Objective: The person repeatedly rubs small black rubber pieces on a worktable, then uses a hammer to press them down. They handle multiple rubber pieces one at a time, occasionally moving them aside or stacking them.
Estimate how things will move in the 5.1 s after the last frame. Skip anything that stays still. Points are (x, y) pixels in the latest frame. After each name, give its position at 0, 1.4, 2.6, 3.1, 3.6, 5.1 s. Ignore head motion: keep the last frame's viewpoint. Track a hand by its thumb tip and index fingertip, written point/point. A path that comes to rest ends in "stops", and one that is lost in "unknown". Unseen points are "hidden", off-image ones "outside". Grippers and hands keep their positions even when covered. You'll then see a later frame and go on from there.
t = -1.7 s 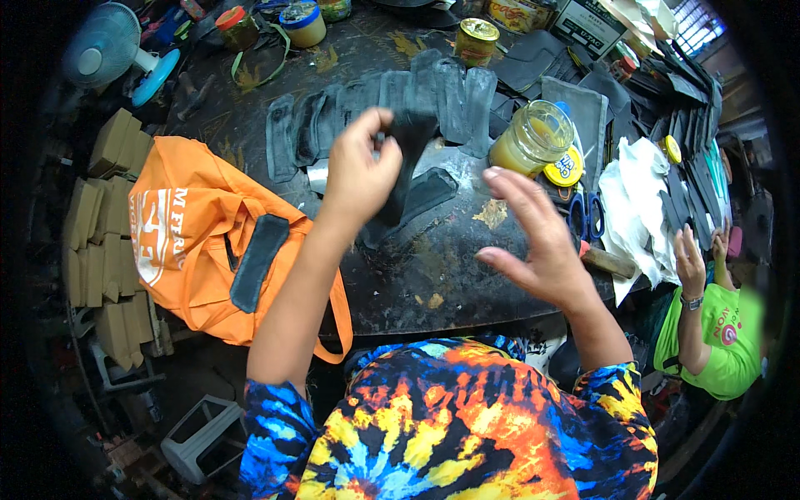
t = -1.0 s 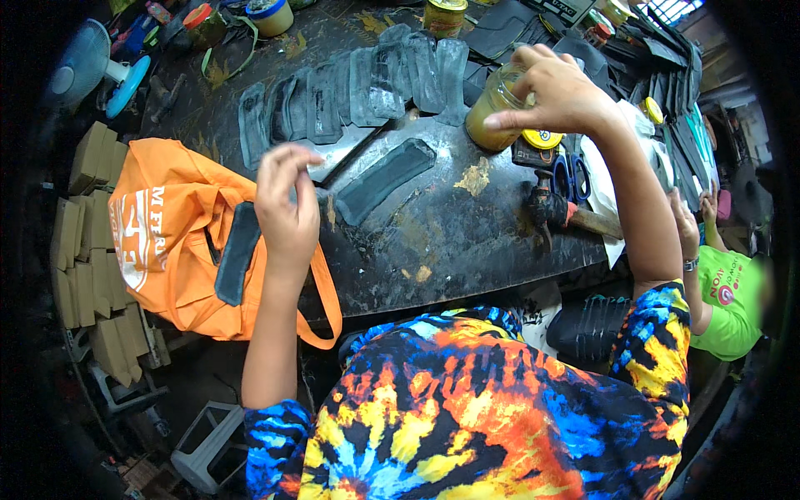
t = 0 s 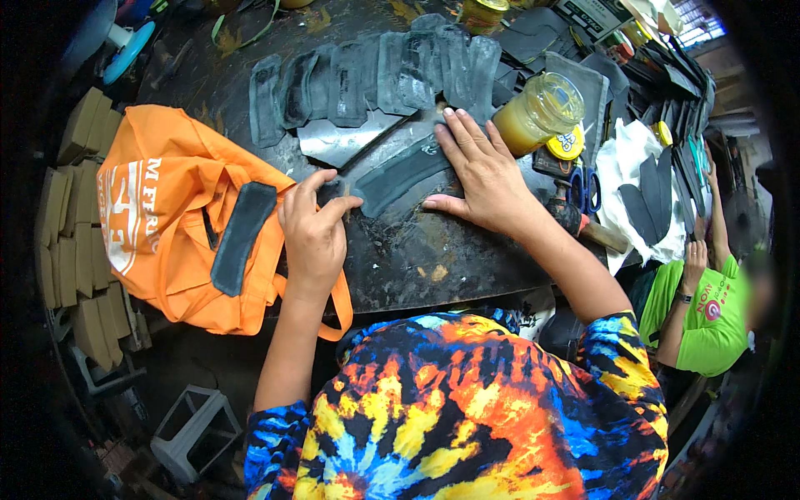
black rubber strip: (399, 174) (399, 174) (399, 174) (439, 155) (481, 88) (503, 85)
black rubber strip: (242, 237) (242, 237) (242, 237) (242, 237) (242, 237) (461, 214)
left hand: (330, 215)/(354, 200) (309, 199)/(320, 190) (369, 164)/(377, 137) (420, 164)/(437, 124) (470, 56)/(479, 47) (426, 189)/(436, 156)
right hand: (425, 206)/(444, 130) (413, 243)/(422, 159) (431, 206)/(453, 157) (448, 193)/(460, 148) (469, 251)/(486, 196) (506, 123)/(543, 92)

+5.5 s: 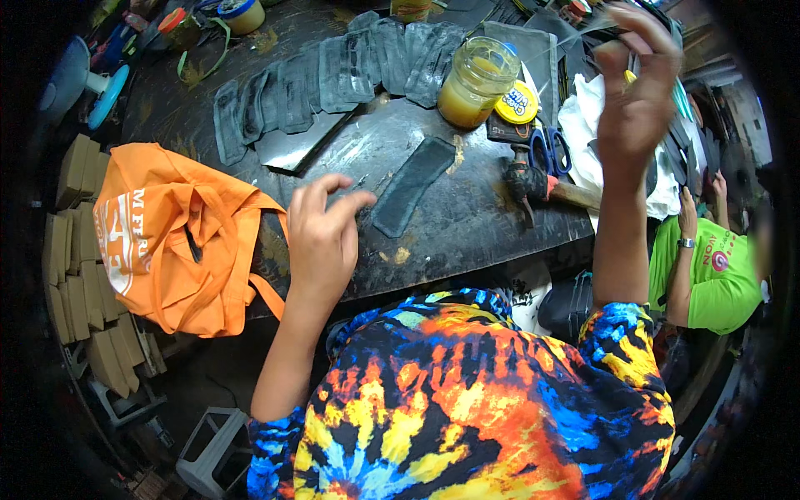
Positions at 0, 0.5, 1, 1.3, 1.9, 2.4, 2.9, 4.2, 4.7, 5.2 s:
black rubber strip: (411, 186) (411, 186) (411, 186) (411, 186) (411, 186) (411, 186) (411, 186) (411, 186) (436, 166) (442, 176)
left hand: (351, 216)/(370, 194) (351, 240)/(372, 224) (331, 234)/(344, 219) (324, 230)/(333, 216) (327, 229)/(335, 217) (327, 228)/(332, 216) (327, 227)/(332, 215) (384, 180)/(386, 149) (424, 192)/(428, 156) (425, 187)/(432, 158)
right hand: (534, 61)/(559, 34) (427, 214)/(450, 156) (423, 235)/(405, 162) (402, 274)/(376, 203) (426, 230)/(455, 154) (425, 271)/(414, 191) (410, 297)/(391, 224) (448, 242)/(455, 191) (454, 232)/(452, 182) (507, 206)/(520, 139)

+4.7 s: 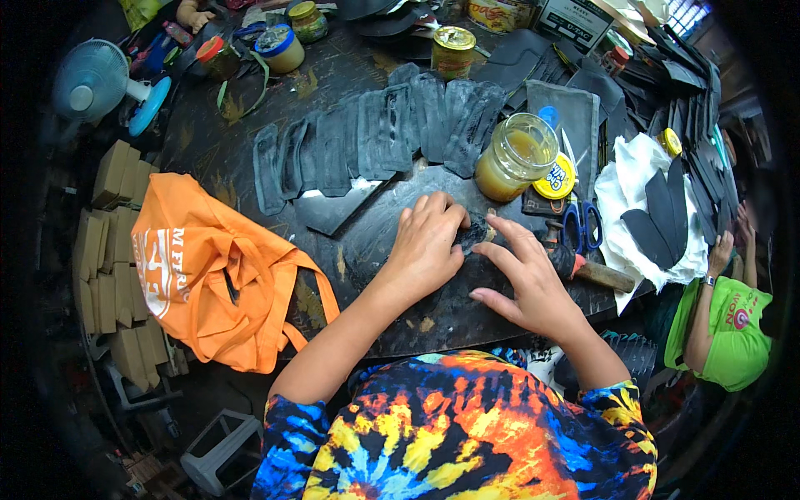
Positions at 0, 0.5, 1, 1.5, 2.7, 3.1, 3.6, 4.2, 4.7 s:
black rubber strip: (469, 232) (474, 233) (433, 147) (430, 126) stops
glass jar of glue: (515, 157) (515, 157) (515, 157) (515, 157) (513, 174) (508, 185) (519, 183) stops
yellow jar lid: (555, 176) (555, 176) (555, 176) (555, 176) (592, 160) (526, 175) stops
left hand: (455, 247)/(462, 213) (457, 242)/(465, 215) (425, 112)/(437, 73) (476, 184)/(474, 108) (515, 209)/(502, 136) (507, 225)/(511, 146) (535, 208)/(512, 153) (539, 206)/(516, 156) (535, 220)/(514, 154)
right hand: (479, 293)/(482, 247) (529, 278)/(551, 216) (561, 252)/(586, 195) (545, 197)/(555, 125) (592, 179)/(595, 94) (524, 208)/(482, 123) (496, 181)/(513, 108) (497, 180)/(519, 111) (544, 211)/(556, 182)

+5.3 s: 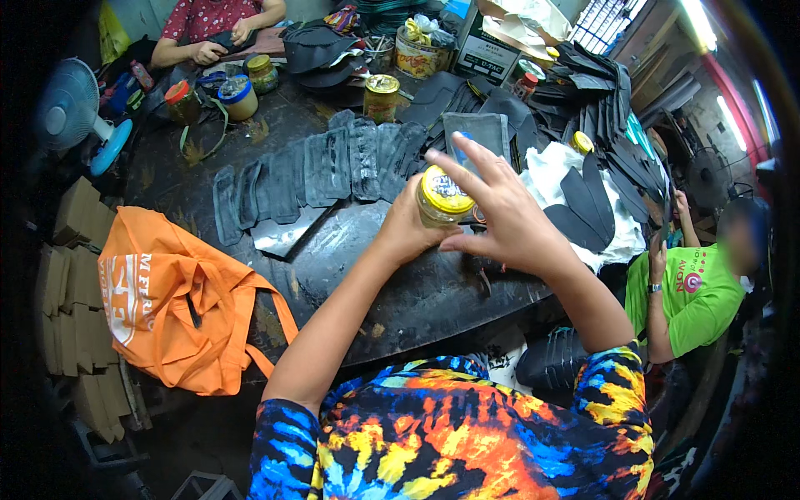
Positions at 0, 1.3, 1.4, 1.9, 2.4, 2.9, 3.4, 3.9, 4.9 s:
glass jar of glue: (444, 200) (412, 84) stops
yellow jar lid: (448, 189) hidden hidden hidden hidden hidden (415, 48) (415, 48) hidden
blue-handled scissors: (507, 218) (507, 218) (507, 218) (507, 218) (507, 218) (507, 218) (507, 218) (501, 199) (490, 131)
left hand: (464, 233)/(440, 176) (237, 335)/(207, 317) (259, 338)/(229, 317) (322, 345)/(317, 323) (321, 352)/(310, 327) (321, 353)/(308, 329) (285, 336)/(273, 315) (289, 314)/(280, 294) (277, 313)/(274, 285)
right hand: (449, 250)/(436, 175) (446, 88)/(453, 56) (507, 212)/(488, 188) (476, 311)/(472, 314) (479, 297)/(479, 300) (484, 295)/(486, 299) (493, 352)/(498, 345) (491, 199)/(500, 160) (384, 261)/(406, 204)

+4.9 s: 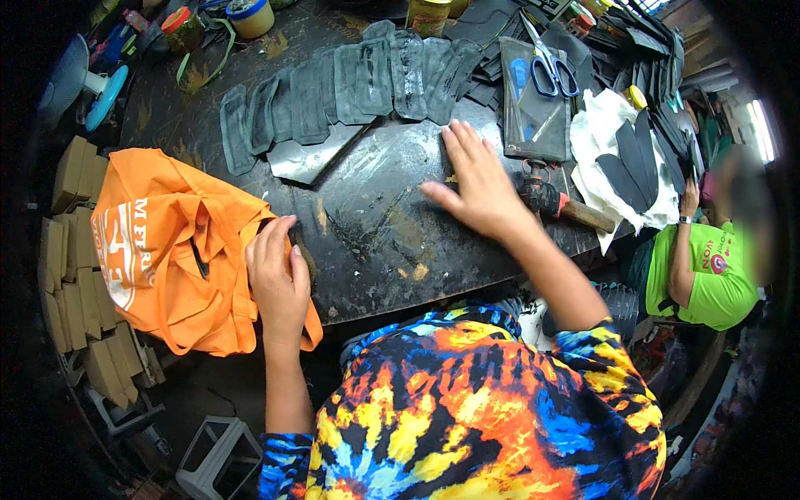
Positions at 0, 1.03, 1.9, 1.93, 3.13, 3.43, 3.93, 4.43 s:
left hand: (295, 251)/(292, 219) (296, 252)/(286, 223) (296, 252)/(283, 224) (296, 252)/(283, 224) (280, 247)/(276, 219) stops
right hand: (421, 192)/(450, 129) (369, 207)/(378, 132) (401, 200)/(409, 140) (405, 195)/(416, 137) (344, 294)/(334, 200) (403, 234)/(416, 158) (376, 295)/(365, 211) (381, 340)/(351, 266)

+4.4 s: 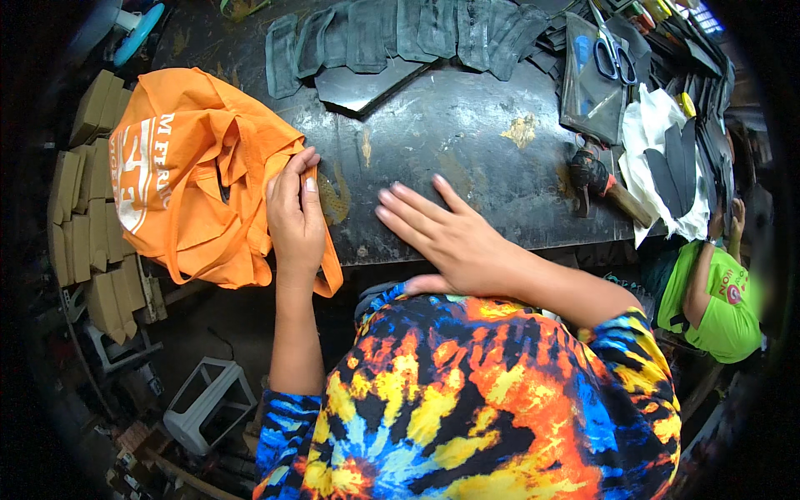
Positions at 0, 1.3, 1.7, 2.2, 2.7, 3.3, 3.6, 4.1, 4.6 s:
left hand: (307, 178)/(310, 151) (314, 182)/(313, 152) (316, 180)/(313, 151) (318, 180)/(314, 153) (311, 179)/(311, 154) (441, 190)/(422, 127) (554, 312)/(573, 279) (535, 244)/(549, 185) (513, 177)/(525, 162)
right hand: (404, 296)/(384, 210) (397, 212)/(407, 115) (420, 192)/(436, 109) (394, 261)/(378, 170) (414, 216)/(415, 123) (545, 204)/(539, 155) (493, 154)/(495, 112) (594, 227)/(608, 213) (604, 182)/(592, 181)

